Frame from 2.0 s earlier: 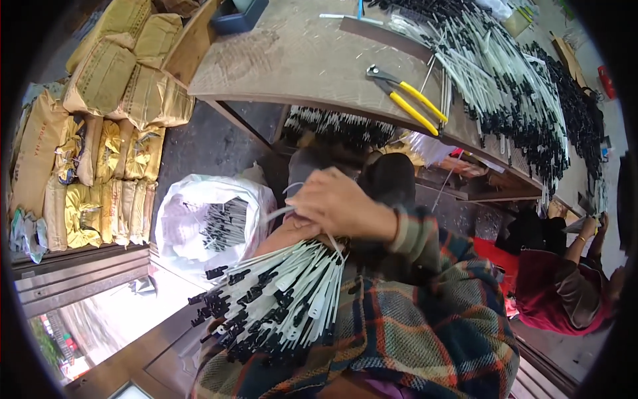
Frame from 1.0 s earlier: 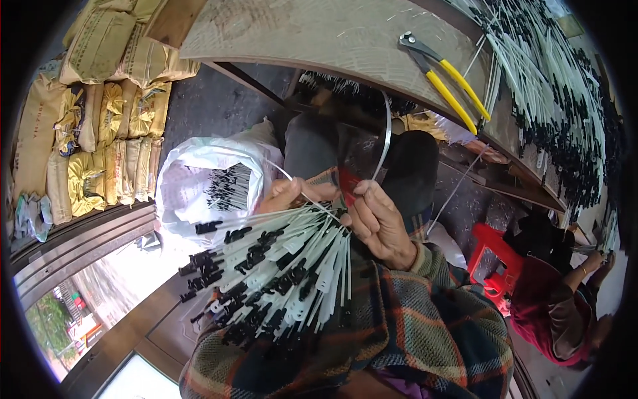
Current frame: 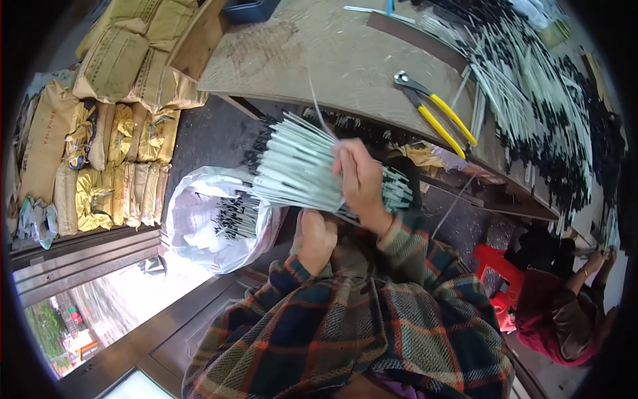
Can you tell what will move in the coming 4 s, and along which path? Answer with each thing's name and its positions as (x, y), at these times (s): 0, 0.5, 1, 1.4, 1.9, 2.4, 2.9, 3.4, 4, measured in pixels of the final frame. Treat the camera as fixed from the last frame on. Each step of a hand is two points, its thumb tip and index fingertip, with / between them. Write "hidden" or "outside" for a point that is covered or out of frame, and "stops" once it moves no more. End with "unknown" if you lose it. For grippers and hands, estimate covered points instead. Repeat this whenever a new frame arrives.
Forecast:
large bundle of white and black umbrella ribs: (317, 175) (330, 236) (339, 229) (345, 234) (351, 234) (359, 234) (358, 234) (360, 230) (359, 228)
white plastic tying strap: (334, 140) (371, 238) (360, 218) (361, 214) (370, 212) (380, 213) (372, 214) (370, 211) (368, 203)
left hand: (322, 204)/(327, 191) (375, 268)/(372, 264) (365, 214)/(359, 213) (353, 209)/(351, 206) (365, 206)/(357, 209) (372, 215)/(365, 217) (376, 206)/(373, 216) (377, 202)/(374, 217) (372, 200)/(367, 216)
right hand: (345, 152)/(337, 151) (346, 205)/(345, 203) (359, 166)/(355, 169) (390, 192)/(379, 193) (373, 218)/(364, 221) (388, 220)/(378, 224) (386, 191)/(375, 195) (386, 223)/(382, 208) (374, 220)/(381, 215)

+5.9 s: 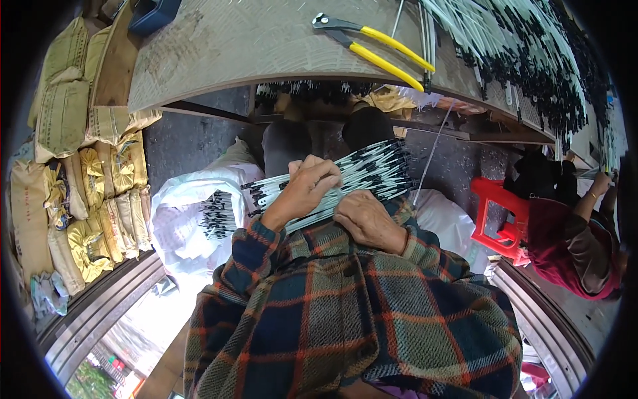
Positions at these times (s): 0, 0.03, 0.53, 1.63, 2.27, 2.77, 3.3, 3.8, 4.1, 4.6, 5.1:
large bundle of white and black umbrella ribs: (337, 185) (337, 185) (329, 194) (330, 190) (323, 184) (313, 178) (298, 117) hidden hidden hidden hidden
white plastic tying strap: (339, 192) (339, 192) (341, 189) (340, 187) (338, 175) hidden hidden hidden hidden hidden hidden
left hand: (336, 178)/(334, 178) (337, 179)/(336, 179) (337, 184)/(339, 179) (334, 172)/(333, 168) (320, 187)/(322, 186) (337, 231)/(335, 215) (289, 100)/(296, 101) (294, 86)/(297, 80) (302, 92)/(305, 88) (299, 108)/(303, 105) outside
right hand: (339, 219)/(342, 217) (339, 219)/(343, 217) (349, 162)/(348, 162) (344, 173)/(344, 166) (347, 161)/(347, 156) (355, 194)/(319, 161) (325, 122)/(325, 88) (389, 133)/(388, 115) (386, 136)/(387, 119) (369, 153)/(376, 133) (411, 27)/(408, 16)

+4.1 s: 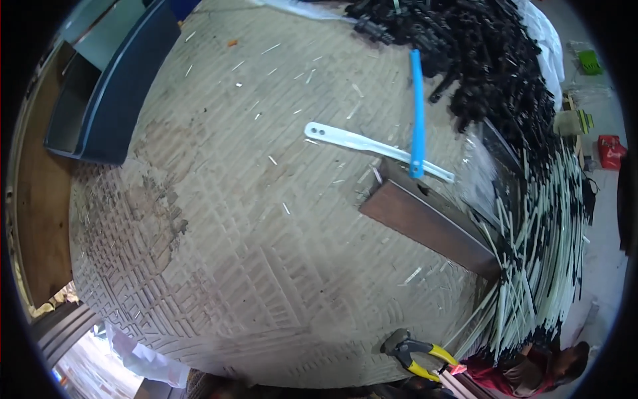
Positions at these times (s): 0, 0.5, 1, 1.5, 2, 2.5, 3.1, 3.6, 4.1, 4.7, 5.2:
left hand: (288, 232)/(292, 225) (288, 277)/(292, 271) unknown
right hand: (366, 299)/(371, 282) (350, 327)/(361, 310) (470, 371)/(476, 371) (537, 324)/(538, 318) outside (549, 345)/(549, 339) (522, 333)/(527, 335) outside (488, 265)/(489, 265) outside outside

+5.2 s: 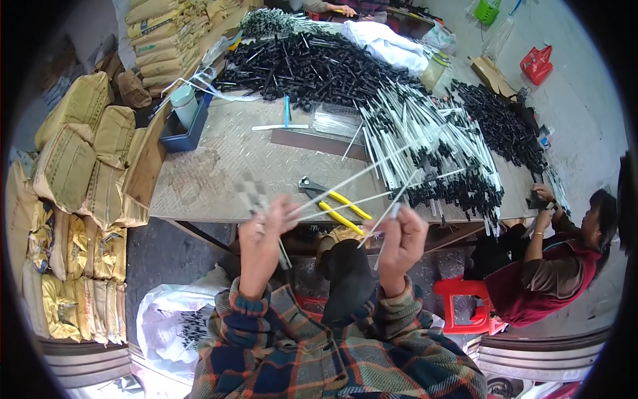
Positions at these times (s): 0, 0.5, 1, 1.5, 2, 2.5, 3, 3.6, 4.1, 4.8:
small bunch of white and black umbrella ribs: (271, 227) (303, 216) (312, 244) (328, 269) (294, 236) (303, 241) (296, 250) (325, 250) (315, 228) (313, 224)
left hand: (275, 207)/(286, 197) (300, 193)/(310, 180) (290, 214)/(306, 208) (327, 243)/(342, 250) (277, 210)/(294, 197) (291, 210)/(295, 196) (275, 216)/(277, 209) (322, 227)/(340, 225) (305, 203)/(321, 194) (305, 203)/(322, 191)
right hand: (392, 220)/(400, 207) (351, 241)/(351, 225) (413, 99)/(423, 99) (428, 102)/(431, 103) (403, 207)/(402, 194) (346, 251)/(344, 235) (412, 102)/(418, 105) (429, 91)/(435, 93) (397, 226)/(399, 220) (368, 246)/(371, 244)

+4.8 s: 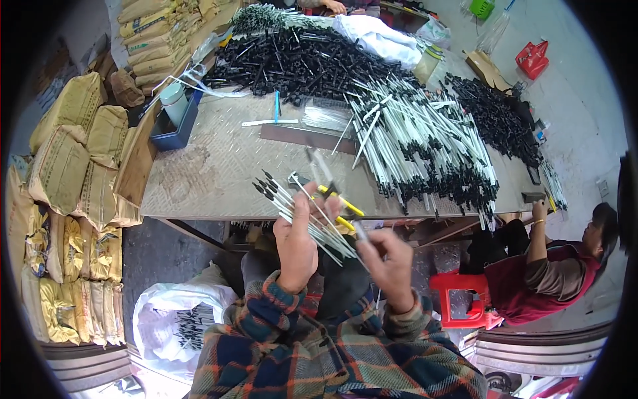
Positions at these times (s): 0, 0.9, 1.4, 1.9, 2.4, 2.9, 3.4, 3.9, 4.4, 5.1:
small bunch of white and black umbrella ribs: (307, 219) (322, 255) (322, 220) (297, 236) (306, 240) (295, 237) (336, 262) (340, 257) (304, 261) (306, 280)
left hand: (299, 198)/(316, 186) (316, 228)/(335, 235) (319, 193)/(338, 188) (287, 216)/(301, 201) (312, 224)/(323, 219) (291, 212)/(303, 207) (343, 237)/(352, 234) (343, 235)/(356, 228) (318, 262)/(326, 252) (331, 301)/(345, 283)
right hand: (363, 242)/(366, 240) (419, 87)/(425, 87) (372, 231)/(377, 226) (406, 94)/(408, 94) (407, 100)/(410, 104) (414, 137)/(408, 145) (490, 208)/(483, 205) (370, 271)/(365, 276) (348, 214)/(348, 204) (337, 262)/(286, 243)

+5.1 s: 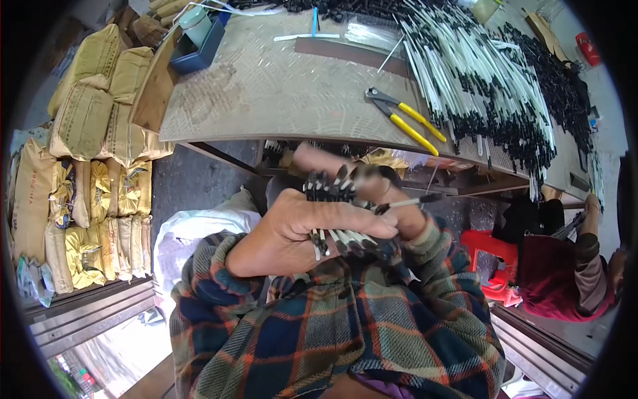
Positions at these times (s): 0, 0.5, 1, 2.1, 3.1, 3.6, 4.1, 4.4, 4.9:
small bunch of white and black umbrella ribs: (337, 212) (319, 168) (323, 172) (322, 155) (287, 192) (313, 142) (316, 146) (315, 139) (312, 127)
left hand: (363, 245)/(385, 225) (357, 173)/(373, 154) (325, 223)/(350, 207) (311, 189)/(341, 171) (274, 236)/(309, 225) (316, 184)/(336, 169) (329, 182)/(342, 165) (327, 170)/(341, 154) (317, 139)/(332, 133)
right hand: (378, 195)/(319, 164) (371, 215)/(305, 230) (396, 96)/(335, 95) (393, 20)/(390, 17) (312, 158)/(303, 150) (332, 93)/(325, 88) (386, 29)/(386, 30) (385, 21)/(388, 25) (355, 133)/(346, 116)

